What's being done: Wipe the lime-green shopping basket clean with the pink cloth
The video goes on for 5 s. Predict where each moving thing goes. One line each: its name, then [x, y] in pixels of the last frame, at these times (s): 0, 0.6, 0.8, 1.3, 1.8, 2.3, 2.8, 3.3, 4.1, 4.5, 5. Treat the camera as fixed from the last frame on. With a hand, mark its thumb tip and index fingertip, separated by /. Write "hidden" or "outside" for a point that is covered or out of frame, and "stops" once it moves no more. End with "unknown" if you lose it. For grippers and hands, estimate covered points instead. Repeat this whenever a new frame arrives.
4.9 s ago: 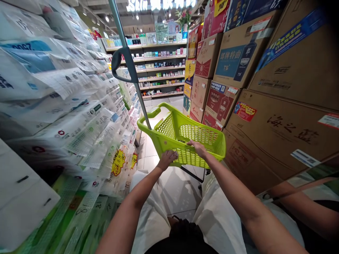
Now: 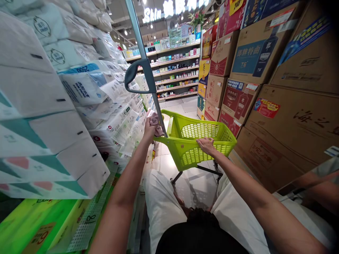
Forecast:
pink cloth: [155, 123] [159, 115] [172, 131] [176, 152] [177, 149] [177, 150] [177, 147] [177, 147] [179, 159] [182, 167] [174, 160]
left hand: [158, 126]/[155, 118] [162, 123]/[159, 109] [170, 138]/[175, 128] [174, 155]/[177, 151] [179, 156]/[179, 149] [182, 156]/[181, 150] [181, 157]/[181, 148] [180, 155]/[181, 147] [180, 162]/[181, 157] [184, 168]/[182, 164] [180, 161]/[173, 153]
right hand: [196, 140]/[198, 145] [200, 140]/[201, 144] [200, 140]/[200, 144] [201, 140]/[202, 145] [203, 140]/[203, 145] [203, 140]/[204, 146] stops

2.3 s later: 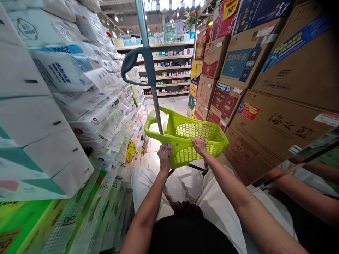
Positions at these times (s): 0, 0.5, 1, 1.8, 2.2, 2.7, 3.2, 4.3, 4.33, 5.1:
pink cloth: [167, 147] [168, 144] [168, 144] [169, 156] [171, 164] [164, 157] [163, 152] [166, 145] [166, 146] [154, 129]
left hand: [172, 153]/[172, 147] [171, 153]/[172, 145] [170, 152]/[171, 144] [170, 159]/[171, 154] [173, 164]/[171, 161] [169, 158]/[163, 150] [167, 158]/[161, 148] [166, 152]/[161, 140] [165, 151]/[160, 140] [152, 129]/[153, 120]
right hand: [192, 138]/[193, 144] [192, 139]/[192, 145] [193, 139]/[193, 146] [192, 140]/[192, 146] [192, 140]/[192, 145] [192, 140]/[192, 147] [192, 141]/[193, 146] [196, 142]/[193, 146] [196, 142]/[193, 146] [176, 140]/[178, 144]

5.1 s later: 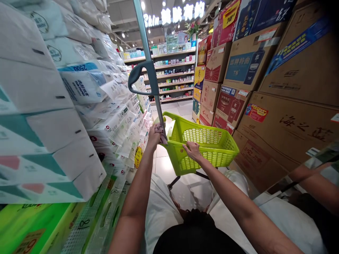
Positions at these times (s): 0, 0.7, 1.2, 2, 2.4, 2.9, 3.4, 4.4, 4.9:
pink cloth: [161, 133] [167, 139] [174, 145] [167, 143] [172, 138] [170, 144] [182, 158] [184, 138] [192, 139]
left hand: [159, 134]/[159, 125] [168, 140]/[172, 138] [170, 146]/[175, 140] [167, 148]/[170, 137] [169, 150]/[177, 140] [173, 151]/[171, 136] [184, 161]/[176, 146] [178, 147]/[184, 137] [190, 146]/[198, 139]
right hand: [182, 144]/[185, 148] [190, 144]/[193, 147] [192, 143]/[194, 146] [198, 138]/[196, 144] [204, 139]/[201, 144] [204, 139]/[200, 144] [205, 140]/[201, 145] [204, 141]/[203, 146] [205, 141]/[204, 146]

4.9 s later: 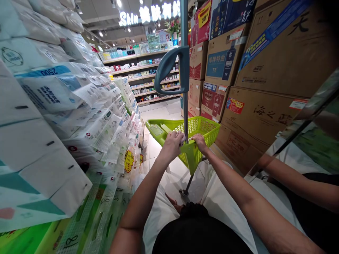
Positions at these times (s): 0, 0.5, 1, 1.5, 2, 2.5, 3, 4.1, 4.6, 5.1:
lime-green shopping basket cart: [186, 138] [186, 136] [185, 137] [184, 134] [183, 134] [183, 134] [185, 134] [181, 135] [179, 138] [178, 137]
pink cloth: [180, 138] [167, 138] [170, 136] [175, 134] [164, 133] [163, 127] [173, 134] hidden [170, 128] [179, 136]
left hand: [178, 145]/[185, 137] [163, 148]/[170, 138] [166, 141]/[173, 136] [174, 140]/[178, 136] [162, 139]/[167, 131] [159, 134]/[163, 130] [167, 141]/[173, 135] unknown
right hand: [193, 138]/[193, 143] [191, 146]/[189, 138] [187, 143]/[184, 142] [194, 140]/[190, 141] [195, 139]/[192, 141] [197, 138]/[194, 140] [197, 141]/[193, 144] [197, 139]/[196, 143] [197, 139]/[195, 144] [200, 139]/[198, 143]

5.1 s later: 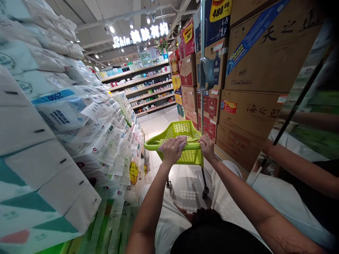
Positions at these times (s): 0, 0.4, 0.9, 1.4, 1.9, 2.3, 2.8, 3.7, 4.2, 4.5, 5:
pink cloth: [180, 142] [162, 150] [159, 150] [163, 151] [163, 154] [168, 152] [169, 156] [154, 159] [159, 151] [172, 143] [166, 145]
left hand: [182, 145]/[182, 141] [167, 153]/[157, 150] [163, 154]/[154, 149] [166, 156]/[158, 151] [168, 156]/[161, 150] [171, 156]/[164, 151] [172, 158]/[167, 151] [157, 159]/[150, 156] [162, 149]/[163, 147] [177, 143]/[175, 149] [169, 145]/[165, 151]
right hand: [201, 142]/[199, 146] [195, 142]/[194, 146] [197, 143]/[195, 148] [198, 143]/[197, 148] [206, 140]/[204, 144] [195, 140]/[195, 144] [197, 138]/[199, 143] [199, 137]/[201, 141] [198, 134]/[199, 137] stops

